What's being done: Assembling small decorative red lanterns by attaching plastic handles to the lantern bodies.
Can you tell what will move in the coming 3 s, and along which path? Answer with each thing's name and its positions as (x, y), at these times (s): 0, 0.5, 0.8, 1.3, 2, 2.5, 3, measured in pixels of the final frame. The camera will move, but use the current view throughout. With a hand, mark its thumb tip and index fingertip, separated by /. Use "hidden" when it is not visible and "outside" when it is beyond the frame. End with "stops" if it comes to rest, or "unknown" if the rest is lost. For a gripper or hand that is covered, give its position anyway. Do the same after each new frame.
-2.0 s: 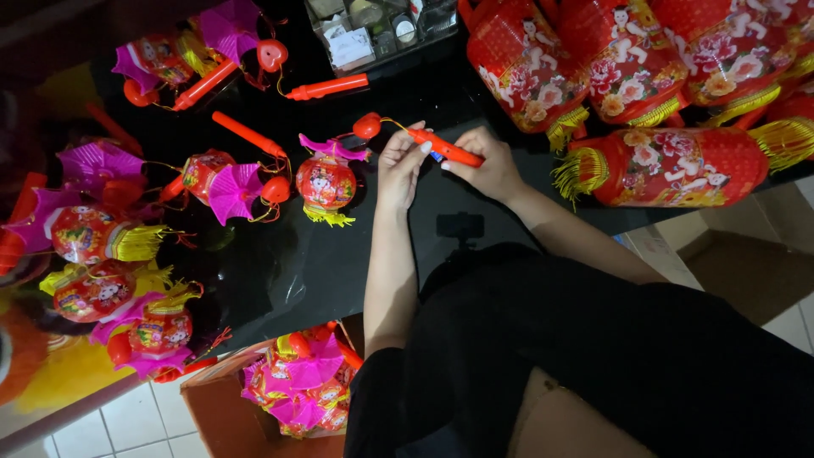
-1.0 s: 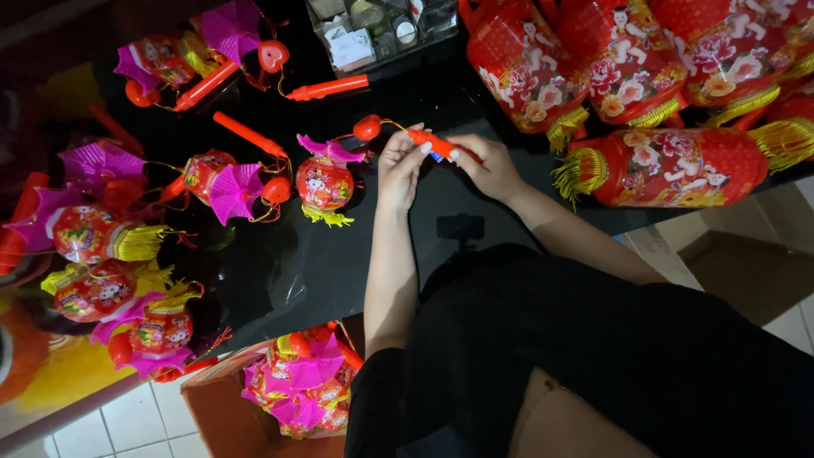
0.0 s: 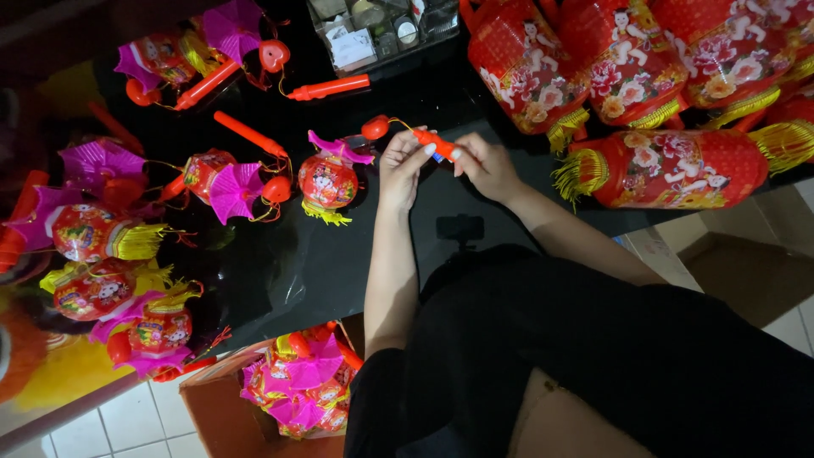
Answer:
small red lantern with pink top and red handle: (329, 179) (331, 178) (330, 178) (330, 179) (369, 174) (316, 285) (250, 404)
left hand: (433, 148)/(424, 128) (436, 150)/(426, 130) (437, 151)/(427, 131) (441, 156)/(430, 139) (386, 244)/(341, 230) (350, 289)/(271, 297) (234, 417)/outside
right hand: (454, 155)/(454, 152) (452, 155)/(459, 160) (447, 163)/(450, 146) (444, 166)/(447, 145) (422, 177)/(408, 165) (303, 232)/(294, 225) (302, 347)/(266, 329)

